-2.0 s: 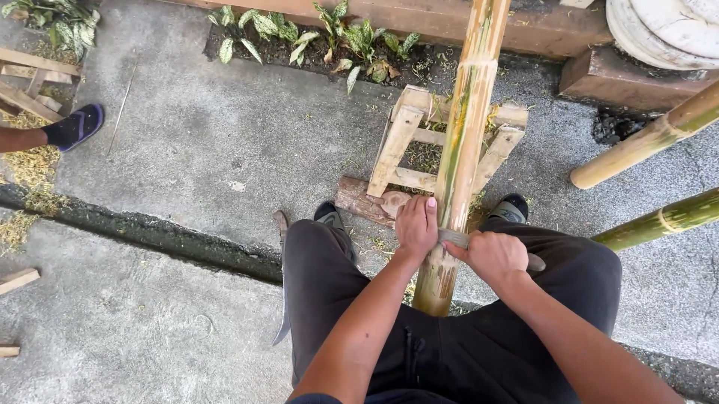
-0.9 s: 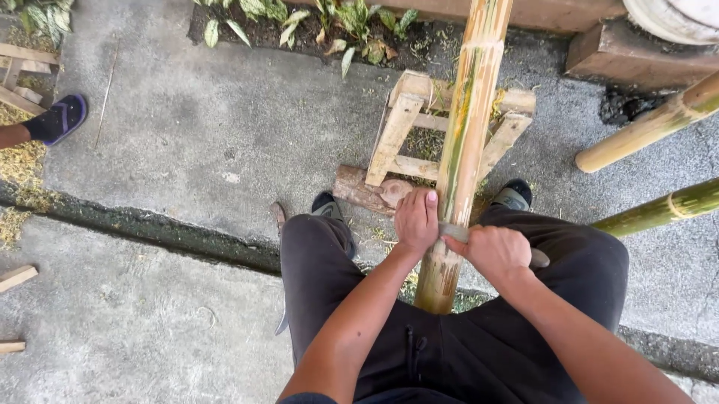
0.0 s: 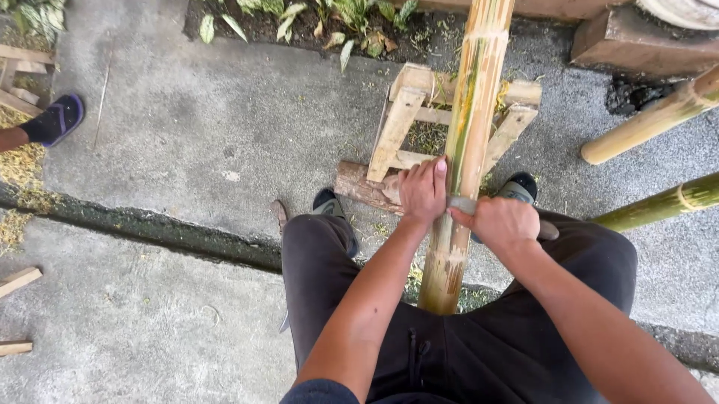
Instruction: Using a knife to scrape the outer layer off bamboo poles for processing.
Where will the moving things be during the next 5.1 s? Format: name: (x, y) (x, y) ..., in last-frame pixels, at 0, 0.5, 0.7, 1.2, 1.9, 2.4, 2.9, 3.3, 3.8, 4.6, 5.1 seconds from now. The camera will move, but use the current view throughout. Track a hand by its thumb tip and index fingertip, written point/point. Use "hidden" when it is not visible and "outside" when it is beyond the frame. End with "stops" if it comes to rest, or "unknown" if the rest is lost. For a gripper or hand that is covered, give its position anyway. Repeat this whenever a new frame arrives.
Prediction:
knife with dark wooden handle: (471, 208) (470, 192) (470, 181) (472, 148) (473, 104) (471, 52) (485, 35) (594, 87) (491, 224) (475, 252) (477, 246)
partly scraped bamboo pole: (469, 140) (467, 136) (465, 136) (462, 128) (457, 129) (451, 134) (458, 134) (460, 119) (450, 148) (461, 154) (461, 159)
left hand: (441, 167)/(443, 158) (438, 147)/(442, 147) (438, 138)/(441, 142) (439, 102)/(442, 105) (440, 57)/(440, 60) (440, 5)/(443, 9) outside (467, 155)/(424, 129) (415, 232)/(412, 242) (432, 205)/(431, 204) (431, 202)/(433, 196)
right hand: (451, 216)/(489, 223) (449, 199)/(488, 208) (449, 191)/(489, 201) (452, 157)/(490, 165) (451, 111)/(490, 121) (449, 62)/(494, 78) (465, 40)/(504, 62) (603, 83)/(580, 107) (502, 238)/(507, 271) (458, 261)/(498, 268) (459, 256)/(499, 262)

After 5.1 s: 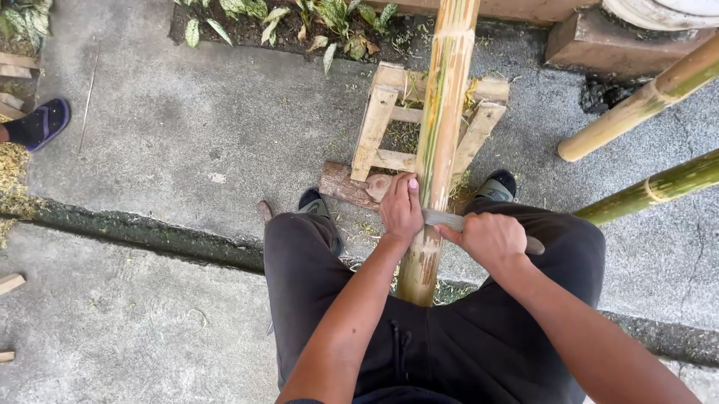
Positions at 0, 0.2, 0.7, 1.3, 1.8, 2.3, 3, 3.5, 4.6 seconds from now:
knife with dark wooden handle: (456, 222) (456, 223) (457, 218) (459, 189) (461, 151) (463, 123) (465, 93) (464, 63) (458, 202)
left hand: (412, 182)/(414, 177) (414, 181)/(415, 177) (416, 174)/(417, 171) (416, 145)/(416, 148) (418, 103)/(418, 108) (420, 75)/(421, 79) (425, 51)/(425, 51) (426, 15)/(424, 16) (416, 160)/(416, 160)
right hand: (438, 232)/(477, 238) (439, 231)/(478, 239) (440, 225)/(478, 234) (439, 195)/(478, 207) (439, 157)/(480, 168) (442, 129)/(483, 143) (444, 104)/(489, 119) (446, 69)/(488, 84) (439, 211)/(476, 220)

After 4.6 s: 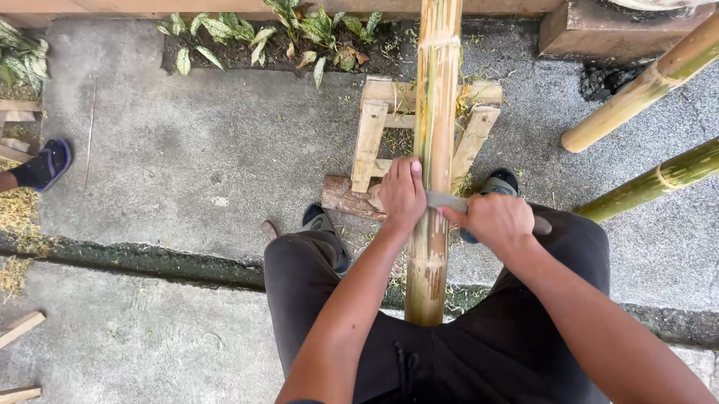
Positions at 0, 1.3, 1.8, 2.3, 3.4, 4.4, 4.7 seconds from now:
knife with dark wooden handle: (461, 204) (462, 176) (462, 178) (460, 138) (497, 106) (519, 112) (535, 118)
partly scraped bamboo pole: (435, 151) (437, 149) (436, 151) (432, 152) (437, 135) (440, 136) (443, 145)
left hand: (415, 165)/(415, 165) (417, 134)/(418, 133) (419, 133)/(418, 129) (417, 97)/(417, 94) (426, 80)/(403, 68) (429, 65)/(426, 64) (474, 127)/(478, 117)
right hand: (442, 215)/(481, 221) (441, 186)/(482, 194) (441, 181)/(484, 187) (440, 147)/(483, 159) (501, 87)/(489, 130) (509, 108)/(503, 128) (527, 106)/(521, 124)

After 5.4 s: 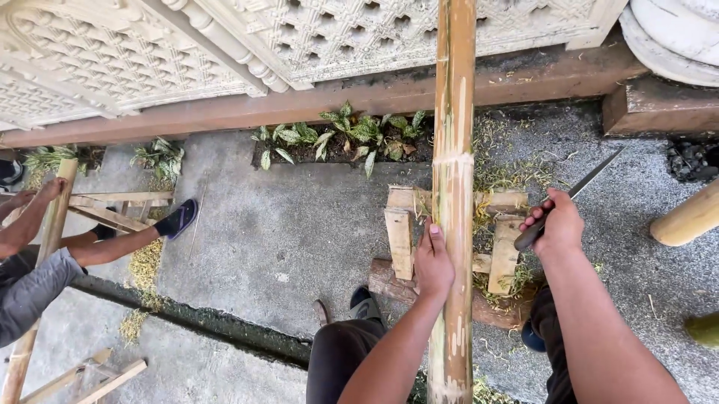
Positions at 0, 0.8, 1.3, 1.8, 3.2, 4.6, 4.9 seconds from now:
knife with dark wooden handle: (567, 196) (568, 192) (512, 202) (483, 312) (482, 313) (474, 305) (473, 280)
partly scraped bamboo pole: (453, 230) (456, 225) (461, 245) (422, 241) (441, 233) (443, 226) (450, 216)
left hand: (436, 226)/(430, 220) (424, 247)/(421, 237) (423, 279)/(453, 293) (389, 271)/(397, 259) (425, 268)/(435, 262) (427, 257)/(438, 255) (429, 238)/(444, 238)
right hand: (552, 191)/(552, 205) (551, 188)/(550, 203) (496, 210)/(500, 224) (488, 333)/(526, 331) (472, 329)/(524, 337) (465, 317)/(516, 322) (463, 295)/(514, 298)

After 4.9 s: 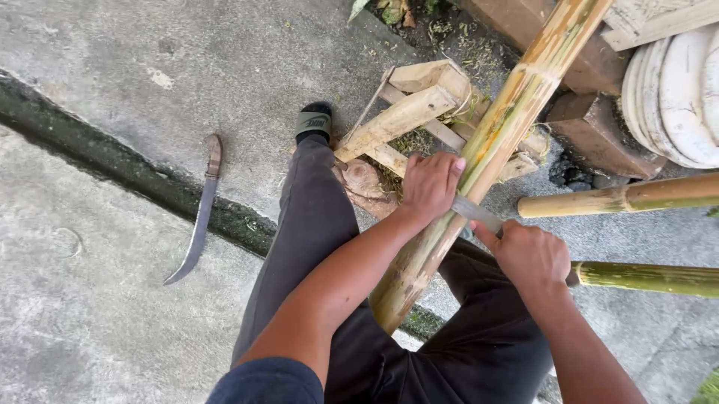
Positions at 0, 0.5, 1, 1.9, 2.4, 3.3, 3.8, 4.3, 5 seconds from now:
knife with dark wooden handle: (483, 218) (479, 212) (484, 213) (495, 195) (509, 183) (518, 171) (529, 119) (544, 85) (535, 184)
partly scraped bamboo pole: (491, 149) (483, 146) (489, 148) (485, 156) (483, 169) (483, 175) (468, 168) (471, 165) (464, 175)
left hand: (459, 159)/(455, 164) (452, 157)/(447, 163) (461, 153)/(454, 163) (470, 132)/(465, 138) (484, 116)/(479, 121) (502, 108)/(495, 105) (518, 61)/(508, 61) (530, 20)/(517, 13) (455, 159)/(447, 155)
right hand: (473, 228)/(509, 245) (467, 224)/(504, 243) (473, 225)/(510, 242) (482, 208)/(521, 226) (493, 191)/(531, 211) (507, 174)/(540, 199) (517, 132)/(558, 161) (538, 110)/(558, 152) (534, 178)/(523, 188)

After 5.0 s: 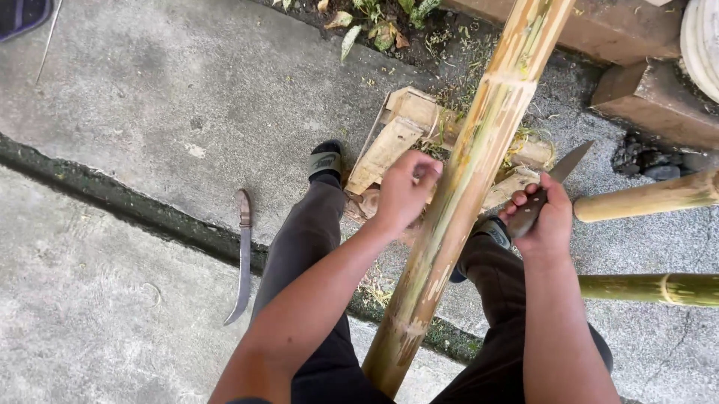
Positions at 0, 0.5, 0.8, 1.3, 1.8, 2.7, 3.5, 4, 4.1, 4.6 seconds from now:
knife with dark wooden handle: (549, 185) (547, 179) (545, 179) (545, 178) (543, 178) (543, 152) (483, 265) (481, 249) (474, 265) (477, 266)
left hand: (444, 177)/(439, 172) (444, 160)/(441, 165) (466, 164)/(460, 154) (443, 146)/(442, 162) (447, 146)/(441, 170) (450, 142)/(442, 162) (449, 209)/(452, 195) (444, 192)/(453, 181) (440, 201)/(449, 191) (442, 204)/(450, 195)
right hand: (547, 178)/(535, 192) (540, 172)/(533, 186) (531, 174)/(528, 186) (530, 172)/(529, 183) (525, 174)/(520, 177) (536, 161)/(520, 188) (474, 283)/(514, 291) (468, 267)/(518, 281) (463, 282)/(514, 292) (465, 279)/(514, 297)

